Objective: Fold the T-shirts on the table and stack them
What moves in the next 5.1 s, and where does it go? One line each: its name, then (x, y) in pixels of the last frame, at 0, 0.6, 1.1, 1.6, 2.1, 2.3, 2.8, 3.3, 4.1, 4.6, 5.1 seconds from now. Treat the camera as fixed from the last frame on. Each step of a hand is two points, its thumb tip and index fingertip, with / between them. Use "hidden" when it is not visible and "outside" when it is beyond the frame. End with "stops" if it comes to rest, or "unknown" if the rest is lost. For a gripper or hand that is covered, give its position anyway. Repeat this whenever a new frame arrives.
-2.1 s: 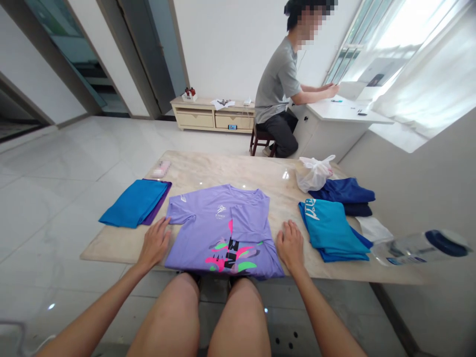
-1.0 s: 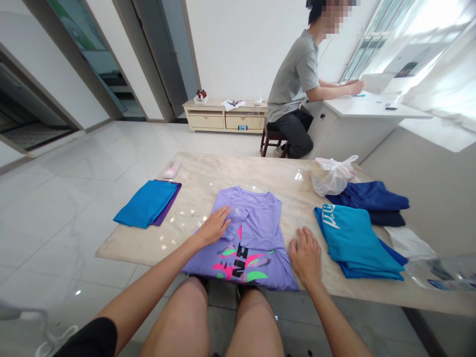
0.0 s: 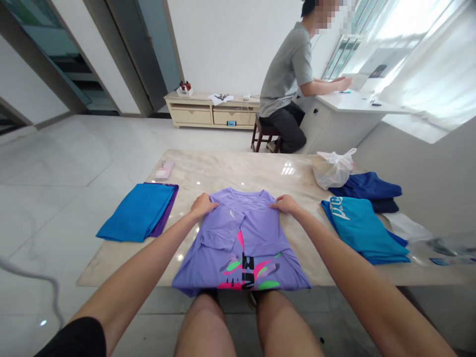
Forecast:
lavender T-shirt: (242, 241) (247, 209) (247, 246) (249, 252) (249, 252) (249, 252) (249, 252) (249, 252) (249, 252) (249, 252) (242, 236)
right hand: (270, 206)/(275, 203) (280, 152)/(283, 152) (316, 275)/(304, 265) outside outside outside outside outside unknown

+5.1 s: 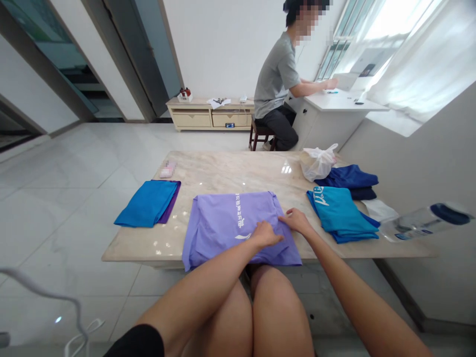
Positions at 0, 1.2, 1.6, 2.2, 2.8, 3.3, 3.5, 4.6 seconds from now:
lavender T-shirt: (237, 224) (224, 228) (219, 232) (215, 237) (218, 225) (224, 227) (230, 222) (281, 235)
right hand: (280, 216)/(286, 214) (225, 194)/(228, 194) (234, 216)/(232, 216) (225, 227)/(232, 229) (242, 229)/(256, 232) (249, 198)/(256, 203) (249, 197)/(256, 192) (296, 236)/(297, 233)

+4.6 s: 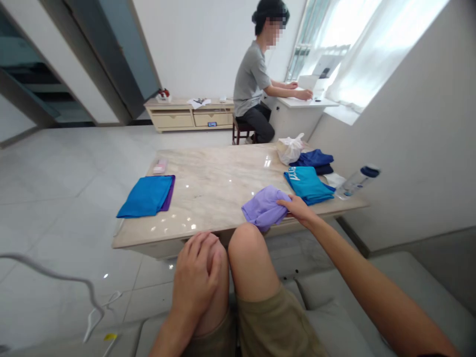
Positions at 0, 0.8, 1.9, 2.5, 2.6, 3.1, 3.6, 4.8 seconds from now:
lavender T-shirt: (266, 207) (309, 187) stops
bright blue T-shirt with chest logos: (146, 196) (146, 196) (147, 192) (225, 199) (236, 214) (226, 231) (224, 227) (228, 176)
left hand: (214, 253)/(219, 238) (221, 245)/(224, 233) (145, 199)/(145, 201) (199, 199)/(197, 204) (208, 219)/(202, 220) (228, 244)/(232, 239) (220, 201)/(227, 205) (106, 140)/(115, 142)
right hand: (275, 201)/(276, 201) (329, 185)/(339, 180) unknown

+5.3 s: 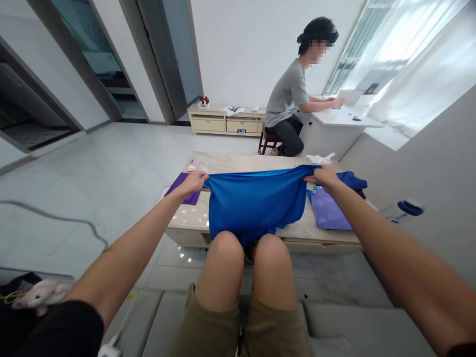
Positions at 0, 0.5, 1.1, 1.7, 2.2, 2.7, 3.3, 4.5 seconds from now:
bright blue T-shirt with chest logos: (255, 202) (278, 106) (252, 191) (247, 190) (251, 186) (249, 201) (235, 176) (246, 181)
left hand: (211, 170)/(207, 176) (192, 78)/(196, 83) (237, 210)/(237, 207) (269, 194)/(266, 201) (232, 176)/(234, 179) (201, 175)/(205, 174) (198, 179)/(196, 179) (234, 182)/(230, 175)

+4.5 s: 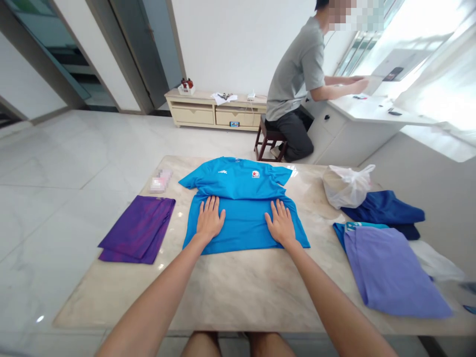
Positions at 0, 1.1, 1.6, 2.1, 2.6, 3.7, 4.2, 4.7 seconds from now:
bright blue T-shirt with chest logos: (242, 205) (245, 201) (243, 207) (245, 258) (243, 261) (245, 268) (241, 252) (251, 261)
left hand: (223, 209)/(218, 196) (226, 198)/(220, 186) (222, 211)/(212, 195) (213, 294)/(204, 271) (198, 228)/(196, 214) (212, 258)/(206, 238) (211, 208)/(206, 195) (216, 326)/(226, 323)
right hand: (266, 213)/(271, 201) (265, 203)/(272, 192) (268, 214)/(277, 202) (283, 300)/(292, 282) (294, 230)/(299, 218) (279, 252)/(291, 236) (266, 201)/(276, 192) (296, 313)/(280, 283)

